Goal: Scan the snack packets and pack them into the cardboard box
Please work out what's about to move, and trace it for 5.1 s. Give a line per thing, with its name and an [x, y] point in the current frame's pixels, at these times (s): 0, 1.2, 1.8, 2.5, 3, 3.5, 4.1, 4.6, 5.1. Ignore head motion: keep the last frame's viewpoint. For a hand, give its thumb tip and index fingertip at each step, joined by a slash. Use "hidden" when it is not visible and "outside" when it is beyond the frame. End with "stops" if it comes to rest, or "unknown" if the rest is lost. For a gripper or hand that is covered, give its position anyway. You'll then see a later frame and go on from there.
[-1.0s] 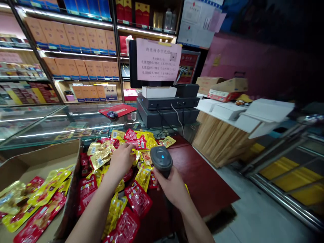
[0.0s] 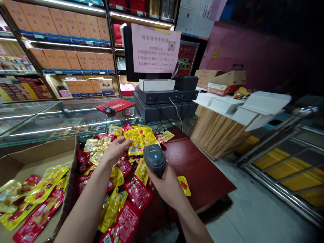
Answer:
handheld barcode scanner: hidden [146, 167] [152, 156] [162, 142] [163, 146] [159, 151] [153, 158] [153, 157] [155, 160]
yellow snack packet: [134, 140] [136, 140] [124, 136] [94, 144] [36, 181] stops
red snack packet: [135, 137] [135, 137] [135, 137] [135, 137] [135, 140] [136, 132] [142, 144] [142, 144] [131, 149]
left hand: [137, 141]/[130, 142] [140, 144]/[135, 142] [128, 141]/[124, 139] [102, 151]/[102, 147] [133, 143]/[133, 133] [144, 139]/[140, 139] [149, 152]/[146, 150] [148, 152]/[145, 152] [136, 153]/[134, 150]

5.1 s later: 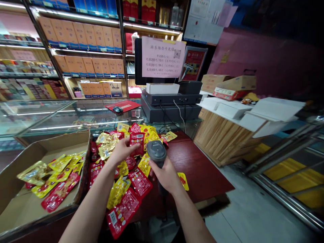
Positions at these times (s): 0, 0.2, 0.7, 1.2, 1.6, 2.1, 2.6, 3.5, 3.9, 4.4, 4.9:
handheld barcode scanner: [156, 153] [160, 154] [161, 157] [163, 163] [181, 167] [203, 172] [211, 180] [165, 185] stops
red snack packet: [137, 142] [84, 143] [63, 184] stops
yellow snack packet: [183, 181] [183, 181] [183, 181] [183, 181] [183, 181] [183, 181] [192, 178] [163, 158] [160, 159] stops
left hand: [141, 145]/[139, 143] [93, 147]/[89, 144] [115, 162]/[113, 158] [139, 167]/[140, 164] [154, 155]/[148, 148] [177, 163]/[176, 158] [177, 178]/[180, 177] [162, 158]/[162, 156] [160, 159]/[159, 157] [161, 160]/[160, 158] [162, 161]/[160, 158]
right hand: [149, 160]/[150, 158] [151, 162]/[153, 162] [152, 164]/[153, 165] [157, 170]/[158, 167] [173, 173]/[176, 175] [194, 177]/[195, 178] [201, 183]/[200, 182] [161, 196]/[160, 188] [157, 197]/[156, 190] [158, 196]/[158, 190] [158, 196]/[158, 187]

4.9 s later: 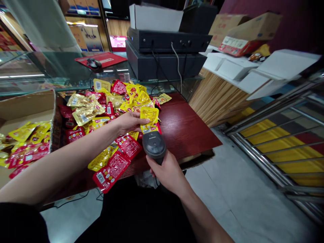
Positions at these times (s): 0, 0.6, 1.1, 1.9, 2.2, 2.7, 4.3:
handheld barcode scanner: [154, 146] [135, 132] [145, 130] [178, 133] [179, 138] [172, 150] hidden
yellow snack packet: [149, 119] [29, 105] outside hidden hidden hidden hidden
gold snack packet: hidden hidden hidden [149, 110] [156, 102] [165, 121] [253, 120]
left hand: [153, 123]/[150, 120] [48, 110]/[54, 106] [86, 110]/[87, 108] [149, 114]/[149, 110] [156, 107]/[157, 107] [166, 124]/[165, 121] [255, 121]/[259, 120]
right hand: [147, 156]/[148, 148] [125, 146]/[128, 135] [136, 142]/[140, 138] [170, 140]/[170, 137] [172, 145]/[172, 140] [167, 158]/[165, 151] unknown

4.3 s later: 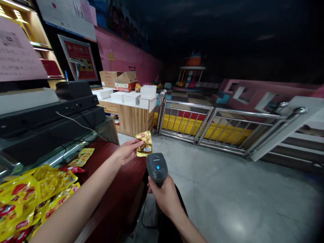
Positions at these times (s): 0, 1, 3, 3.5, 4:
handheld barcode scanner: hidden [161, 200] [141, 191] [163, 180] [185, 184]
gold snack packet: [144, 143] [151, 166] hidden hidden hidden
left hand: [145, 143]/[146, 142] [153, 167]/[153, 163] unknown

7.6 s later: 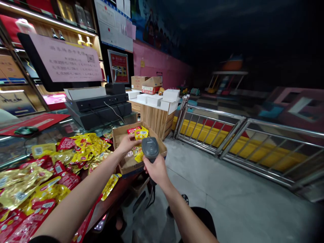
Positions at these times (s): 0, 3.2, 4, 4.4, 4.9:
handheld barcode scanner: [150, 148] [154, 157] [147, 150] [145, 147] [130, 153]
left hand: [145, 141]/[144, 137] [145, 144]/[139, 139] [145, 139]/[140, 135] [127, 141]/[125, 135] [102, 167]/[103, 161]
right hand: [143, 156]/[145, 155] [146, 165]/[146, 165] unknown

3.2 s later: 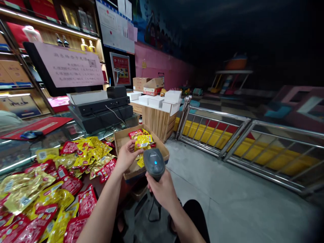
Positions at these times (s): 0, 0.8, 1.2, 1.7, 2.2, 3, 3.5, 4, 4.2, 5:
handheld barcode scanner: [154, 163] [148, 156] [145, 153] [130, 159] [142, 157] [150, 152] [150, 151] [151, 150] [151, 150] [135, 153]
red snack packet: [107, 170] [107, 170] [107, 170] [107, 170] [110, 140] [145, 129] [146, 129] [147, 128] [147, 128] [150, 151]
left hand: [145, 150]/[140, 144] [145, 145]/[141, 139] [128, 146]/[126, 140] [103, 172]/[105, 165] [114, 145]/[110, 143] [148, 132]/[145, 130] [149, 132]/[146, 130] [150, 130]/[147, 129] [151, 130]/[148, 129] [113, 139]/[109, 138]

